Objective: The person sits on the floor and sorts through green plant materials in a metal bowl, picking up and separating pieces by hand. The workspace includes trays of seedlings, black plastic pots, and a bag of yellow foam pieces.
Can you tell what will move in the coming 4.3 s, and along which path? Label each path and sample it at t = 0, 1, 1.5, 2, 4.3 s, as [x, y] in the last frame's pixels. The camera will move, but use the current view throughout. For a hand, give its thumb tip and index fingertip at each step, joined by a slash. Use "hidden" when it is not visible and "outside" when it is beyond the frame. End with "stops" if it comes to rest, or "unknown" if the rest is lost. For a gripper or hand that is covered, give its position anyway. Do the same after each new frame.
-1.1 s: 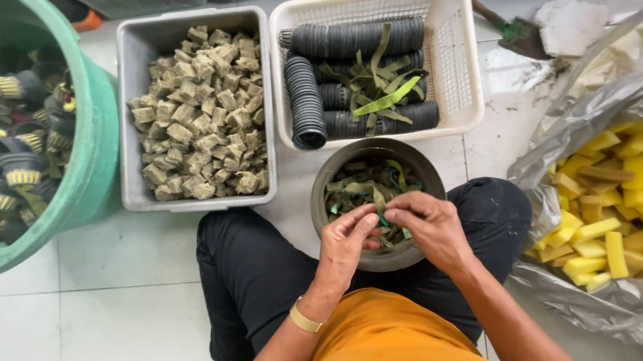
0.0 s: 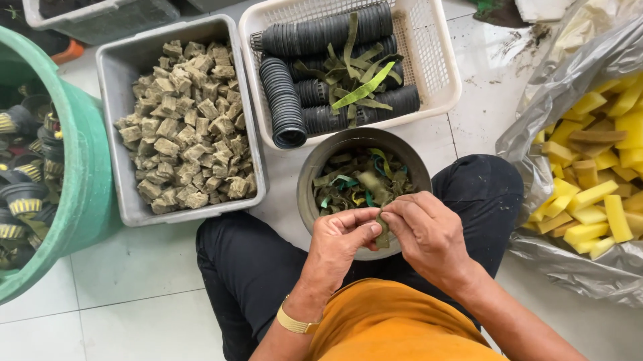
olive green fabric strip: [383, 231] [378, 239] [379, 245] [377, 253] [361, 213]
left hand: [377, 224]/[382, 210] [370, 242]/[377, 218] [376, 228]/[378, 226] [375, 242]/[383, 225] [359, 226]/[362, 217]
right hand: [385, 213]/[390, 208] [391, 216]/[386, 216] [401, 211]/[402, 210] [401, 210]/[398, 210] [375, 227]/[376, 216]

